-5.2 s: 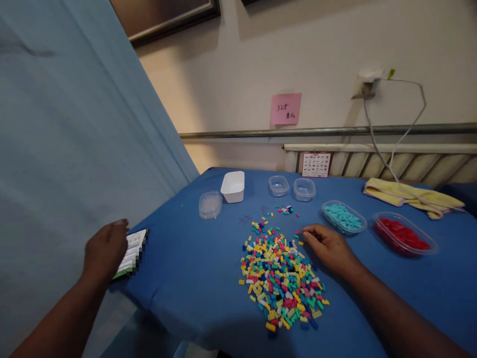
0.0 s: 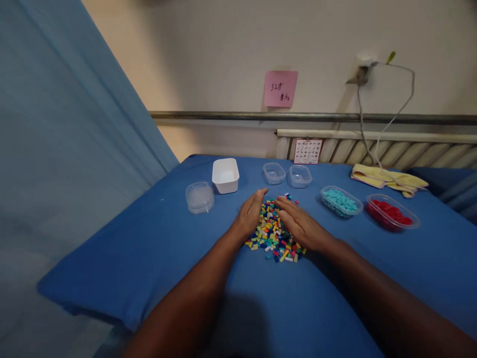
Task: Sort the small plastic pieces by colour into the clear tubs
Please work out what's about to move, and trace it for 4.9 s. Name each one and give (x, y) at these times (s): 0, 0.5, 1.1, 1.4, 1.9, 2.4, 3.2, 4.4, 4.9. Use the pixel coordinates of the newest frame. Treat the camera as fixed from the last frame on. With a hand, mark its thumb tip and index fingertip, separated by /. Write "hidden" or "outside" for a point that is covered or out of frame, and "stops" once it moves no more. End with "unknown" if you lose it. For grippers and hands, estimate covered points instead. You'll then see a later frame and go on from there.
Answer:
left hand: (262, 191)/(269, 190) (253, 189)/(265, 194) (253, 187)/(265, 195) (254, 188)/(266, 195) (272, 204)/(280, 201) (269, 202)/(273, 200) (263, 196)/(269, 201) (264, 199)/(264, 201) (269, 211)/(275, 204)
right hand: (277, 217)/(270, 202) (266, 258)/(260, 227) (267, 230)/(266, 210) (267, 250)/(265, 221) (276, 233)/(276, 207) (322, 215)/(315, 216) (313, 220)/(307, 220) (271, 192)/(270, 191) (289, 206)/(285, 206)

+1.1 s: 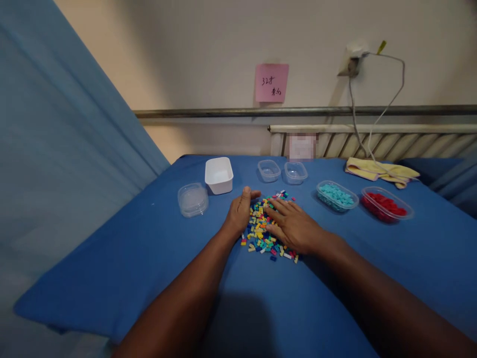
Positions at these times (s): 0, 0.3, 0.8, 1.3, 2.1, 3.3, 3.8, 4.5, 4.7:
pile of multicoloured plastic pieces: (267, 228) (268, 222) (274, 232) (280, 234) stops
small black plastic piece: hidden (318, 223) (318, 223) (318, 223) hidden hidden hidden (283, 209) (285, 210)
left hand: (247, 187)/(260, 195) (248, 188)/(261, 194) (268, 203)/(276, 200) (265, 201)/(269, 199) (259, 195)/(265, 200) (259, 199)/(260, 200) (266, 210)/(271, 202) (282, 209)/(282, 201) (285, 211)/(286, 205)
right hand: (264, 230)/(263, 209) (265, 251)/(262, 221) (273, 233)/(272, 206) (319, 211)/(312, 212) (310, 217)/(304, 217) (266, 191)/(265, 190) (285, 203)/(282, 203) (288, 209)/(284, 204) (288, 208)/(284, 205)

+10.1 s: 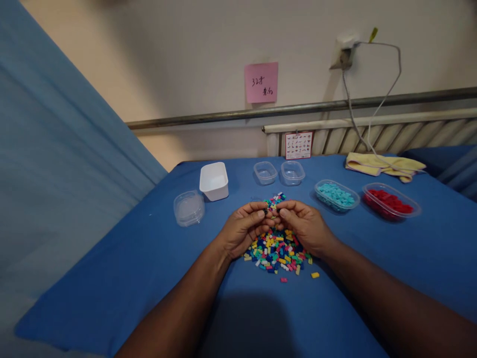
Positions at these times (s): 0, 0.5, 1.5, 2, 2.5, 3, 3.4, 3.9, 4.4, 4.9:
left hand: (267, 214)/(266, 208) (269, 216)/(268, 209) (276, 220)/(273, 213) (277, 221)/(272, 216) (277, 221)/(273, 215) (277, 223)/(275, 221) (277, 222)/(275, 219) (280, 222)/(274, 215) (277, 223)/(278, 217) (274, 217)/(275, 214)
right hand: (280, 211)/(276, 208) (276, 214)/(275, 210) (275, 218)/(276, 213) (277, 219)/(276, 217) (277, 220)/(276, 219) (277, 221)/(276, 219) (277, 220)/(277, 220) (276, 218)/(276, 218) (277, 218)/(277, 215) (276, 220)/(272, 217)

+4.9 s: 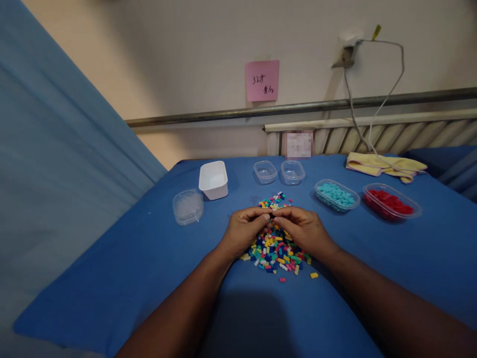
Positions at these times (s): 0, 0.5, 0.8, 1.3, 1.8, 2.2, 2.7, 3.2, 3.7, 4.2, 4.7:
small black plastic piece: (271, 216) (271, 218) (272, 221) (271, 215) (271, 217) (251, 203) (253, 205) (271, 219) (275, 220) hidden hidden
left hand: (273, 217)/(274, 214) (275, 218)/(272, 217) (275, 223)/(272, 223) (270, 215)/(271, 214) (272, 217)/(268, 215) (250, 205)/(252, 201) (255, 206)/(253, 205) (273, 219)/(273, 216) (278, 223)/(275, 218) stops
right hand: (275, 220)/(271, 216) (275, 222)/(270, 221) (275, 226)/(269, 227) (276, 218)/(272, 217) (276, 221)/(272, 220) (279, 235)/(272, 234) (278, 238)/(275, 238) (282, 221)/(279, 221) (280, 226)/(277, 229) (279, 226)/(273, 226) (280, 228)/(272, 225)

